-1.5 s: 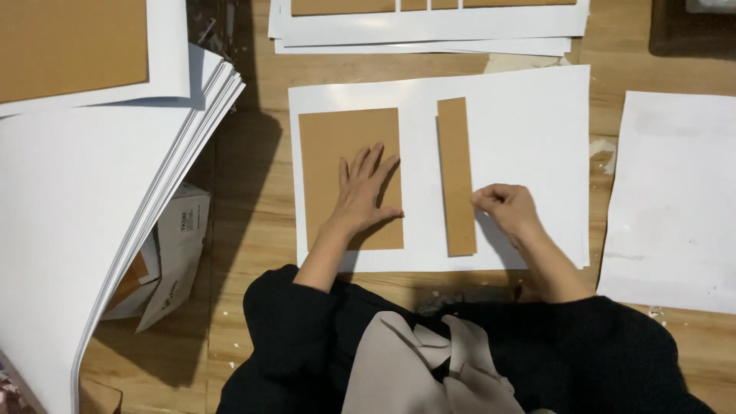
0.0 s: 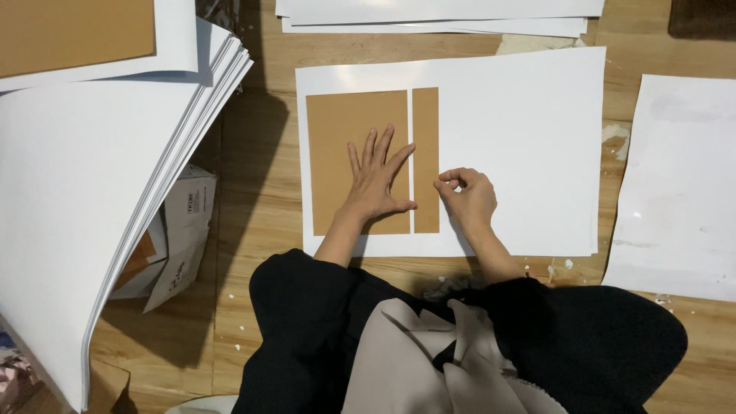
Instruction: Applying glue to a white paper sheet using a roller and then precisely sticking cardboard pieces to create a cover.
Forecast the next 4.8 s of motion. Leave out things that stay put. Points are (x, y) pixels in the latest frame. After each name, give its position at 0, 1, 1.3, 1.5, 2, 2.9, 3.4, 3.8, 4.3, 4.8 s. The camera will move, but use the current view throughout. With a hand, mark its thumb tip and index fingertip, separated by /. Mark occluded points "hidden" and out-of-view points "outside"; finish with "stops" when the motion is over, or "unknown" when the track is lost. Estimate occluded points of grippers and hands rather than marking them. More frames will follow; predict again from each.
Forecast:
left hand: (416, 208)/(413, 145) (414, 208)/(412, 148) (415, 210)/(412, 149) (415, 211)/(412, 149) (412, 226)/(385, 166) (416, 234)/(387, 179) (410, 237)/(387, 179) (410, 238)/(386, 180) (410, 236)/(387, 179) (412, 231)/(411, 188)
right hand: (438, 187)/(444, 183) (436, 190)/(443, 183) (437, 191)/(442, 184) (436, 192)/(443, 185) (447, 199)/(453, 188) (430, 221)/(438, 196) stops

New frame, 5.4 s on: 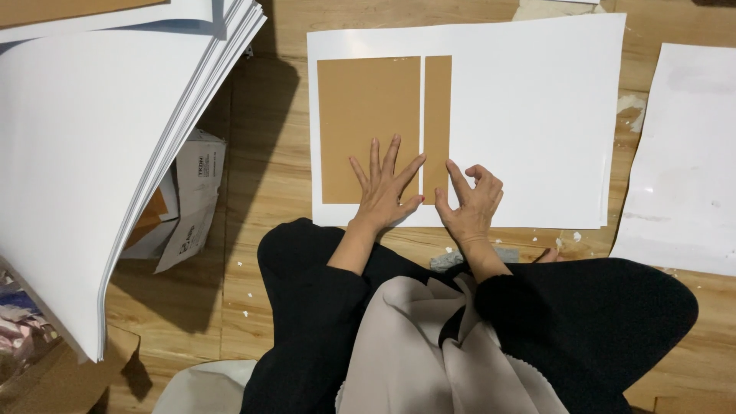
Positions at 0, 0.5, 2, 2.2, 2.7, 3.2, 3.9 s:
narrow brown cardboard strip: hidden hidden (729, 143) (556, 129) (476, 131) stops
left hand: (419, 198)/(423, 157) (420, 198)/(422, 157) (422, 181)/(429, 154) (436, 180)/(438, 148) (467, 179)/(461, 139) stops
right hand: (436, 188)/(446, 163) (434, 189)/(445, 162) (719, 174)/(733, 176) (580, 168)/(582, 168) (496, 175)/(495, 171) (492, 177)/(490, 175) (490, 173)/(493, 165)

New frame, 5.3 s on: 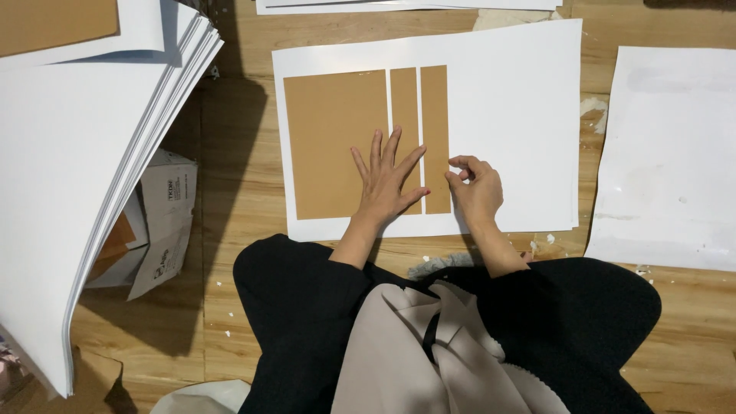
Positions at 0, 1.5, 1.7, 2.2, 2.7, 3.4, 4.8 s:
narrow brown cardboard strip: (435, 139) (441, 153) stops
left hand: (432, 189)/(424, 149) (402, 234)/(385, 189) (402, 238)/(386, 189) (404, 227)/(397, 188) (405, 224)/(401, 190) (405, 223)/(401, 190) (430, 221)/(425, 187)
right hand: (449, 179)/(452, 167) (444, 235)/(456, 201) (439, 234)/(452, 200) (424, 222)/(437, 195) (425, 221)/(426, 197) (425, 220)/(426, 196) (451, 221)/(457, 191)

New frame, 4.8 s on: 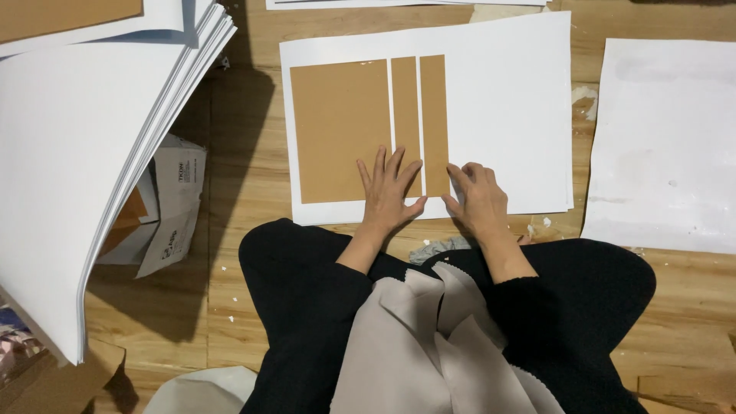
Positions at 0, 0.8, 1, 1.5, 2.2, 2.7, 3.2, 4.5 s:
left hand: (425, 198)/(420, 165) (425, 200)/(424, 170) (426, 199)/(425, 168) (425, 199)/(425, 169) (425, 197)/(424, 168) (428, 190)/(407, 141) (419, 198)/(406, 150) (424, 190)/(413, 147)
right hand: (445, 198)/(451, 168) (445, 200)/(450, 171) (446, 200)/(451, 171) (446, 199)/(450, 170) (445, 200)/(450, 170) outside outside outside

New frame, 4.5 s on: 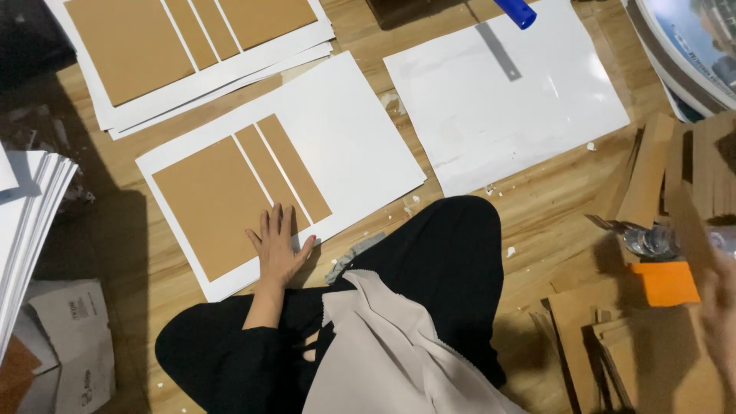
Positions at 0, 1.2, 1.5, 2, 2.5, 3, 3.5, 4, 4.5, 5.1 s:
large brown cardboard panel: (696, 247) (467, 114) stops
glue roller with blue handle: (506, 5) outside outside (589, 116) (527, 136) (559, 230) (526, 135) (564, 248) (577, 162) (593, 188)
left hand: (314, 236)/(291, 208) (324, 224)/(298, 190) (323, 225)/(296, 190) (423, 193)/(440, 173) (443, 195)/(451, 179) (445, 185)/(446, 172) (416, 207)/(406, 208) (415, 207)/(410, 197) (419, 215)/(421, 204) (418, 212)/(418, 201)
right hand: (704, 278)/(704, 250) (482, 4)/outside (523, 41)/(507, 1) (651, 234)/(649, 177) (582, 225)/(560, 187) (626, 325)/(597, 297) (580, 225)/(551, 187) (625, 338)/(610, 305) (629, 247)/(616, 208) (657, 274)/(642, 237)

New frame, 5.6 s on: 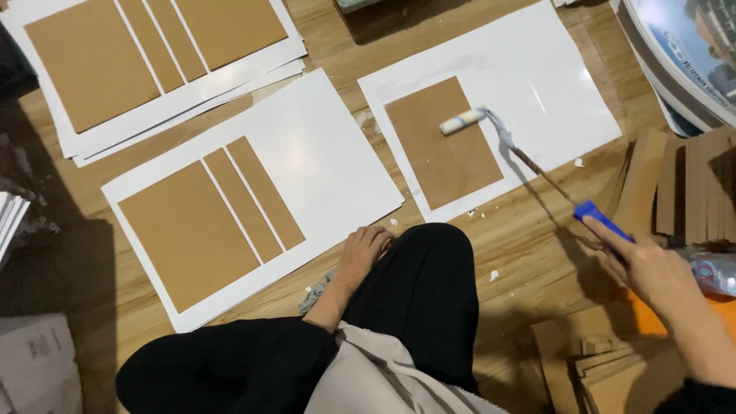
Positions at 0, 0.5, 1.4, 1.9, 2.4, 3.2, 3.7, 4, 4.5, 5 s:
glue roller with blue handle: (546, 178) (551, 189) (503, 164) (549, 257) (552, 266) outside outside stops
left hand: (392, 246)/(392, 232) (389, 246)/(387, 231) (388, 248)/(385, 232) (387, 246)/(387, 231) (390, 246)/(390, 231) (398, 208)/(400, 204) (415, 160)/(412, 166) (424, 170)/(425, 174) (443, 159)/(442, 159) (440, 158)/(438, 158)
right hand: (602, 256)/(592, 215) (612, 271)/(600, 229) (558, 238)/(539, 196) (615, 359)/(599, 308) (624, 361)/(608, 316) (484, 61)/(492, 28) (494, 145)/(497, 149) (495, 152)/(494, 155) (447, 139)/(468, 144) (469, 130)/(477, 129)

